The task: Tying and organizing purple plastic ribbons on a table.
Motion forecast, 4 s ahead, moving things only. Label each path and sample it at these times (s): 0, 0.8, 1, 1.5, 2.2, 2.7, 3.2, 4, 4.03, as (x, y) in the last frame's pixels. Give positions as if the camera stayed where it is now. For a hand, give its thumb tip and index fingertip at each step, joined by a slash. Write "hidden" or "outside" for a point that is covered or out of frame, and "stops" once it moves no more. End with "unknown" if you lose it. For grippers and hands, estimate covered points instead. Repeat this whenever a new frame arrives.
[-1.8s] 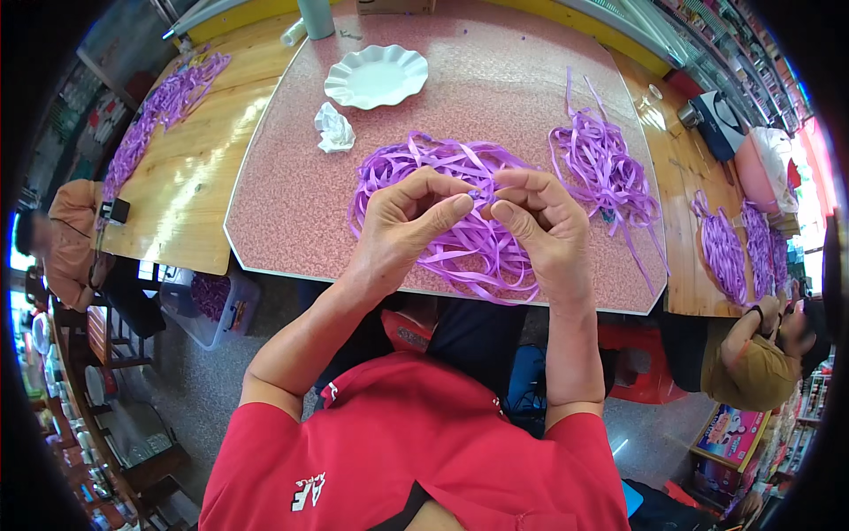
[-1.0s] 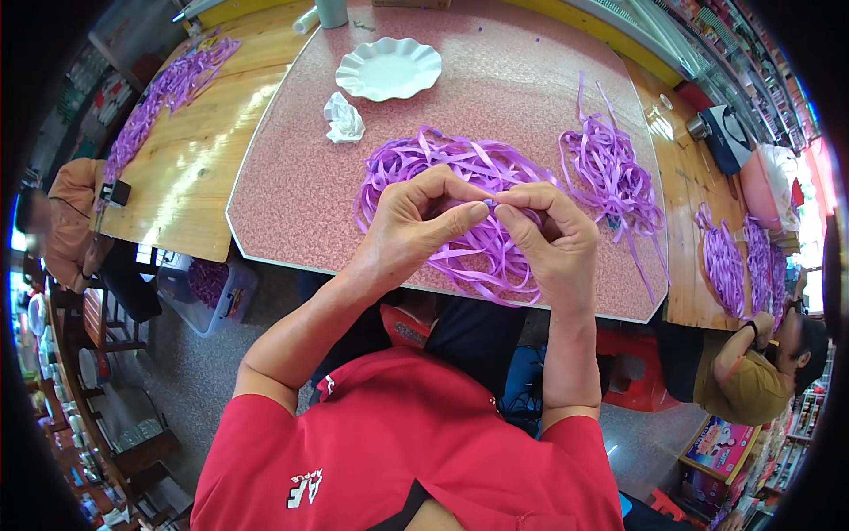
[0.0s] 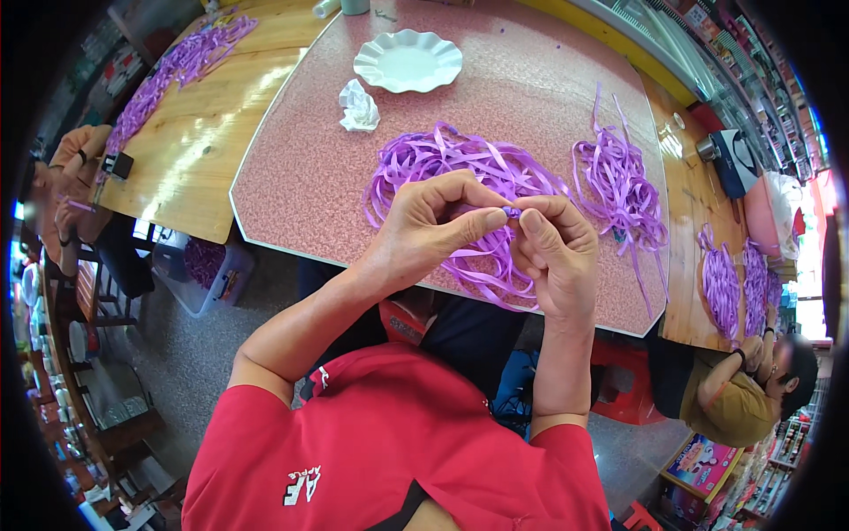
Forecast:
purple ribbon with small clasp: (511, 214) (506, 214) (507, 217) (511, 217) (514, 232) (512, 226) (498, 210) (501, 216) (501, 217)
left hand: (499, 217)/(502, 209) (497, 221)/(496, 214) (496, 224)/(498, 218) (501, 225)/(503, 219) (506, 243)/(505, 234) (498, 233)/(499, 223) (492, 218)/(491, 213) (499, 223)/(492, 217) (498, 223)/(491, 218)
right hand: (532, 214)/(521, 206) (519, 221)/(520, 209) (520, 222)/(518, 212) (516, 233)/(519, 211) (524, 243)/(527, 227) (524, 236)/(522, 224) (506, 217)/(505, 203) (511, 222)/(506, 207) (508, 224)/(505, 209)

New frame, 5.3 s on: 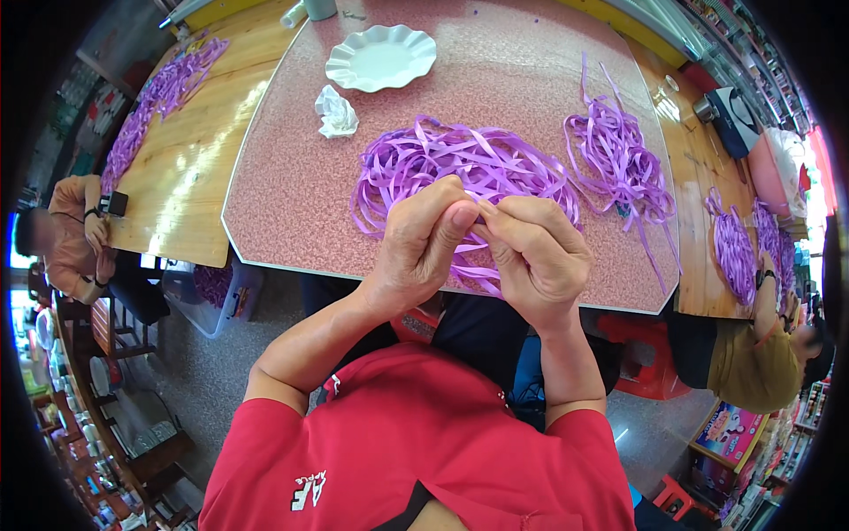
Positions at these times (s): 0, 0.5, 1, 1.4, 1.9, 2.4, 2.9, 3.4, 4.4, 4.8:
purple ribbon with small clasp: (479, 219) (479, 216) (474, 224) (473, 205) (467, 220) (464, 243) (466, 224) (474, 226) (470, 255) (464, 240)
left hand: (477, 212)/(471, 219) (474, 211)/(465, 216) (474, 218)/(468, 222) (469, 201)/(465, 212) (465, 214)/(456, 213) (479, 259)/(462, 237) (456, 229)/(462, 228) (465, 234)/(462, 221) (468, 263)/(462, 250) (461, 252)/(468, 237)
right hand: (477, 227)/(486, 214) (484, 230)/(482, 211) (481, 232)/(482, 221) (474, 218)/(480, 209) (486, 221)/(475, 212) (471, 249)/(472, 237) (478, 234)/(475, 219) (485, 237)/(486, 219) (480, 260)/(480, 245) (462, 252)/(469, 235)

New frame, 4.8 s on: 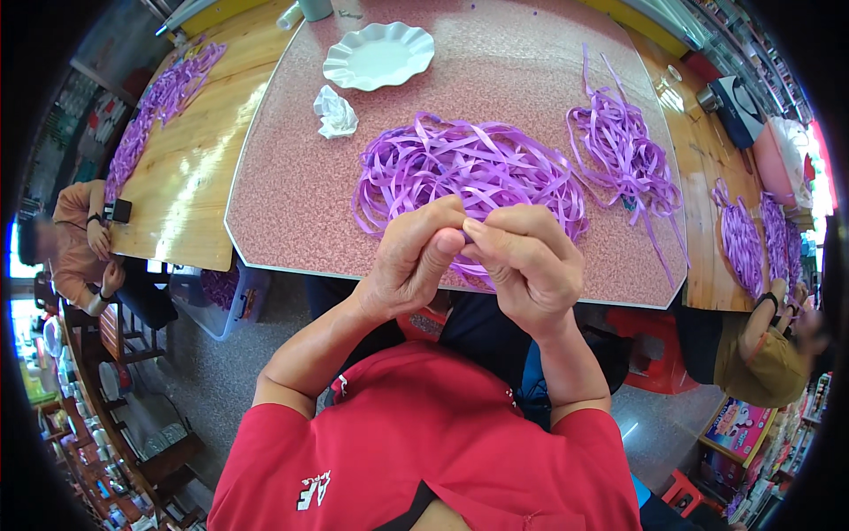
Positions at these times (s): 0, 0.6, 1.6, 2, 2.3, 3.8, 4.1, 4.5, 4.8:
purple ribbon with small clasp: (467, 238) (517, 180) hidden hidden hidden hidden hidden hidden hidden
purple ribbon strand: hidden hidden (620, 83) (619, 118) (558, 127) (486, 138) (484, 150) (485, 166) (488, 177)
left hand: (463, 251)/(471, 235) (451, 186)/(445, 159) (491, 168)/(498, 145) (603, 137)/(611, 153) (514, 120)/(524, 134) (480, 122)/(481, 157) (479, 134)/(482, 161) (477, 152)/(481, 164) (482, 171)/(483, 187)
right hand: (465, 250)/(472, 233) (531, 192)/(538, 174) (637, 71)/(625, 73) (680, 57)/(659, 49) (632, 122)/(637, 114) (502, 145)/(505, 136) (501, 159)/(505, 150) (504, 177)/(503, 165) (506, 183)/(502, 171)

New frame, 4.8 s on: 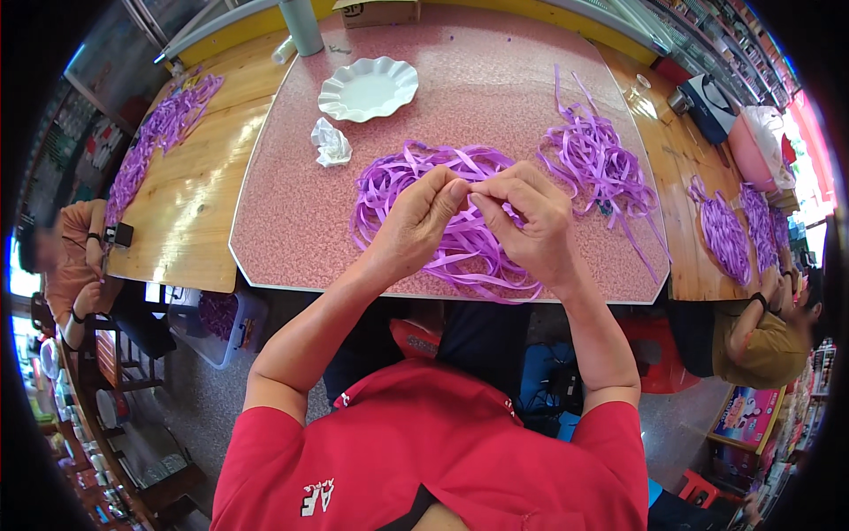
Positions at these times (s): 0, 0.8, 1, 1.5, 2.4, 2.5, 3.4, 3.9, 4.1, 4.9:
purple ribbon strand: (470, 191) (489, 184) (484, 192) (480, 206) (466, 221) (463, 216) (472, 226) (477, 222) (483, 210) (469, 194)
left hand: (464, 186)/(466, 202) (452, 183)/(463, 180) (460, 189)/(482, 214) (448, 192)/(460, 212) (460, 218)/(458, 229) (456, 211)/(457, 225) (462, 217)/(470, 228) (465, 217)/(470, 231) (472, 223)/(466, 220) (457, 212)/(459, 203)
right hand: (486, 195)/(481, 184) (503, 195)/(499, 185) (511, 195)/(509, 182) (503, 206)/(503, 196) (482, 230)/(478, 221) (482, 226)/(480, 218) (483, 230)/(484, 223) (490, 224)/(484, 213) (498, 202)/(492, 190) (473, 191)/(474, 207)

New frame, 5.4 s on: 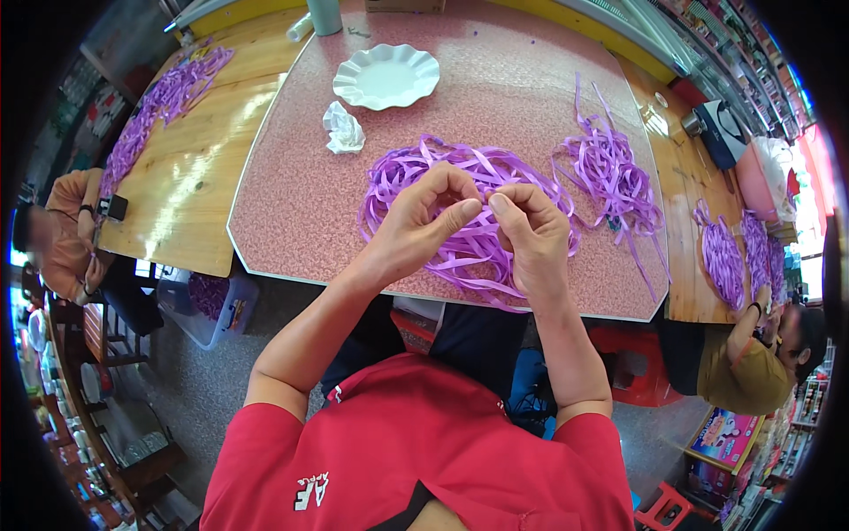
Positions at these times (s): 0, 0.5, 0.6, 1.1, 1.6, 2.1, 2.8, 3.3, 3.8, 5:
purple ribbon strand: (486, 202) (485, 198) (485, 198) (484, 196) (484, 193) (485, 194) (483, 202) (491, 212) (451, 251) (541, 172)
left hand: (478, 207)/(475, 201) (473, 188)/(480, 190) (480, 198)/(483, 195) (475, 199)/(474, 194) (473, 197)/(474, 184) (471, 200)/(469, 188) (474, 207)/(472, 196) (484, 219)/(491, 189) (434, 256)/(429, 252) (375, 131)/(378, 137)
right hand: (494, 199)/(489, 199) (497, 206)/(500, 197) (498, 207)/(500, 197) (494, 198)/(499, 193) (497, 194)/(490, 198) (494, 199)/(488, 190) (494, 209)/(488, 201) (501, 214)/(500, 209) (471, 253)/(476, 250) (696, 231)/(688, 226)

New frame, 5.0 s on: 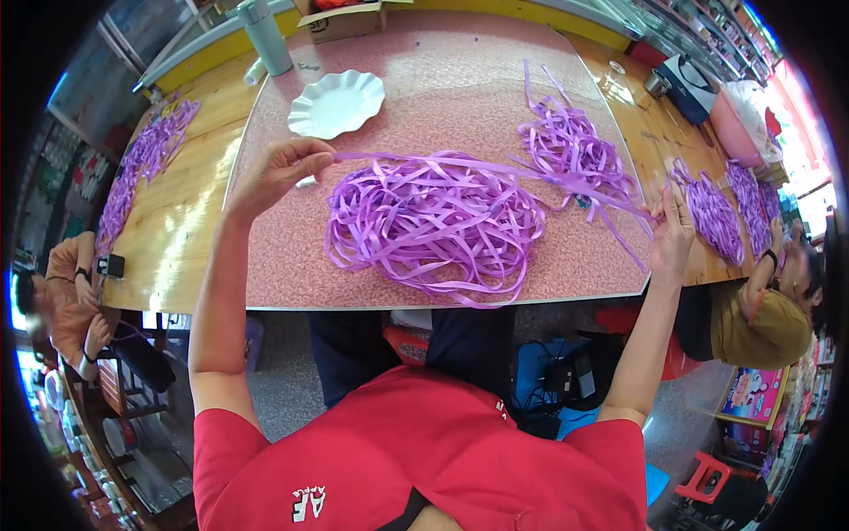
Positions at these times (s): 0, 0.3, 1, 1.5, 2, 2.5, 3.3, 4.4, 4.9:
purple ribbon strand: (491, 166) (412, 195) (382, 220) (401, 217) (410, 215) (411, 207) (406, 217) (407, 200) (405, 205)
left hand: (326, 159)/(332, 164) (357, 195)/(362, 200) (375, 217)/(378, 227) (391, 204)/(402, 241) (395, 220)/(402, 224) (399, 222)/(394, 214) (396, 219)/(400, 220) (399, 206)/(403, 200) (401, 212)/(389, 203)
right hand: (673, 192)/(663, 188) (561, 167)/(569, 135) (389, 234)/(389, 223) (410, 227)/(402, 220) (425, 214)/(418, 199) (418, 221)/(415, 212) (417, 213)/(413, 207) (419, 204)/(415, 198) (415, 210)/(411, 209)

